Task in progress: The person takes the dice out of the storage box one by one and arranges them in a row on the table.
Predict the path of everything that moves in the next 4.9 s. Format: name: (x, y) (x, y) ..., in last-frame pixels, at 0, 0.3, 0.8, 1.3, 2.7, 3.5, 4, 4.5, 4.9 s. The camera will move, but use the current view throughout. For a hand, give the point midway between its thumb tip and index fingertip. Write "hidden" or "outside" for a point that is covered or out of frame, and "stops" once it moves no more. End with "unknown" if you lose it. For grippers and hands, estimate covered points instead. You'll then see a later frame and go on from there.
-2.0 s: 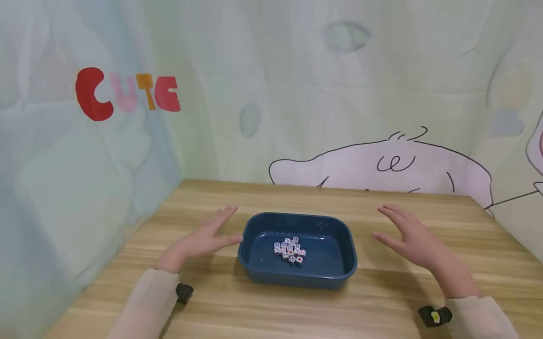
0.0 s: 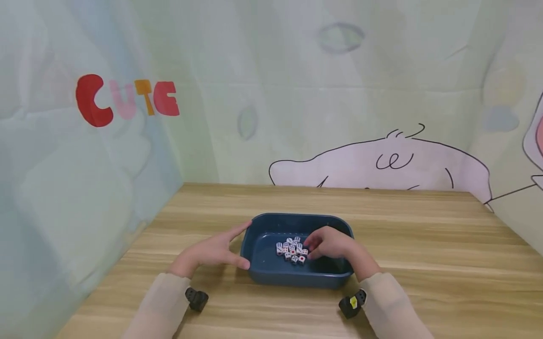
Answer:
small white die: (305, 251) (304, 251) (305, 251) (305, 251) (357, 220) (362, 238) stops
right hand: (296, 251) (295, 251) (295, 251) (296, 251) (344, 222) (350, 241) stops

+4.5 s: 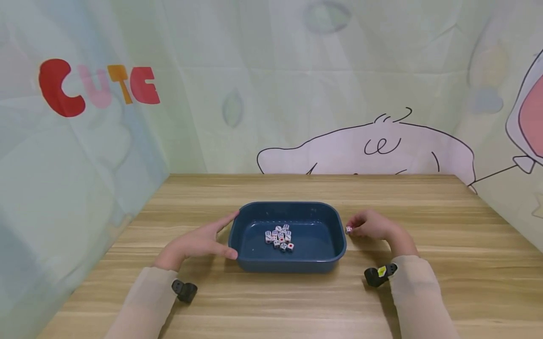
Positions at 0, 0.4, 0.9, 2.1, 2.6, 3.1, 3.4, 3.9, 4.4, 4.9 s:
right hand: (337, 232) (338, 231) (336, 205) (295, 212) (283, 225) (278, 236) (279, 242) (280, 245) stops

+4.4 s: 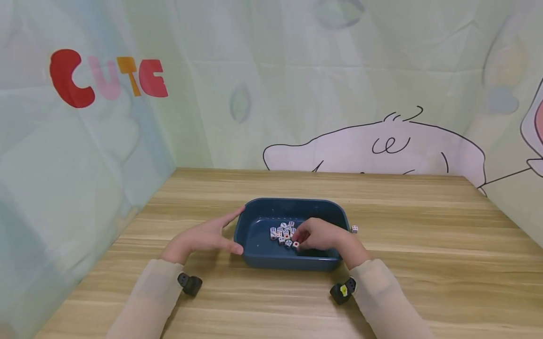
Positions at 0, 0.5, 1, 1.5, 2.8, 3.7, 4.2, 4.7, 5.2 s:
small white die: (296, 245) (296, 244) (297, 241) (309, 223) (351, 208) (361, 217) (364, 222) (362, 227) (362, 228)
right hand: (286, 244) (285, 245) (286, 241) (297, 224) (338, 210) (349, 219) (351, 224) (349, 229) (349, 231)

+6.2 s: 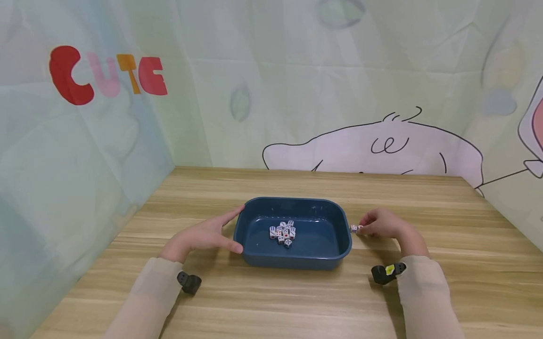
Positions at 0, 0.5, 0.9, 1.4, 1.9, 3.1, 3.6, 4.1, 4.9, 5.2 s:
right hand: (348, 230) (344, 209) (336, 204) (322, 205) (300, 214) (277, 239) (278, 243) stops

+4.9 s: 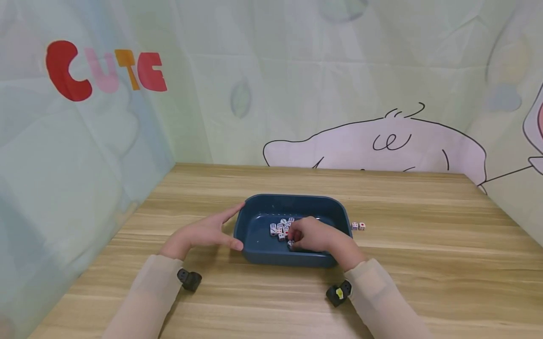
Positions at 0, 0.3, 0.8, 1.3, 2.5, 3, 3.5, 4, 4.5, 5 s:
small white die: (290, 243) (291, 244) (295, 236) (310, 220) (355, 206) (365, 213) (368, 220) (370, 224) stops
right hand: (280, 243) (281, 244) (284, 237) (299, 223) (344, 209) (352, 214) (356, 222) (356, 227) stops

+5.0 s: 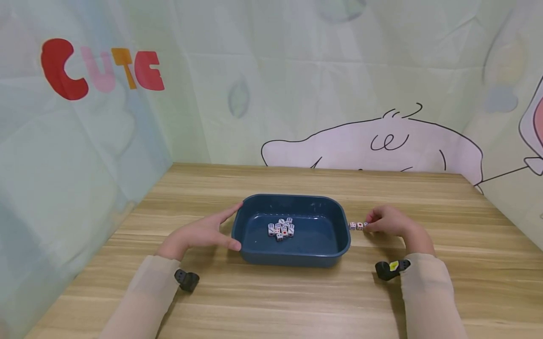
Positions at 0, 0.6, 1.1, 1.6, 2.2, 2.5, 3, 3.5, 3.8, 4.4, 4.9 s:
right hand: (353, 227) (355, 217) (343, 202) (322, 202) (299, 214) (291, 219) (282, 228) (282, 232) (281, 233) (282, 234) (284, 237)

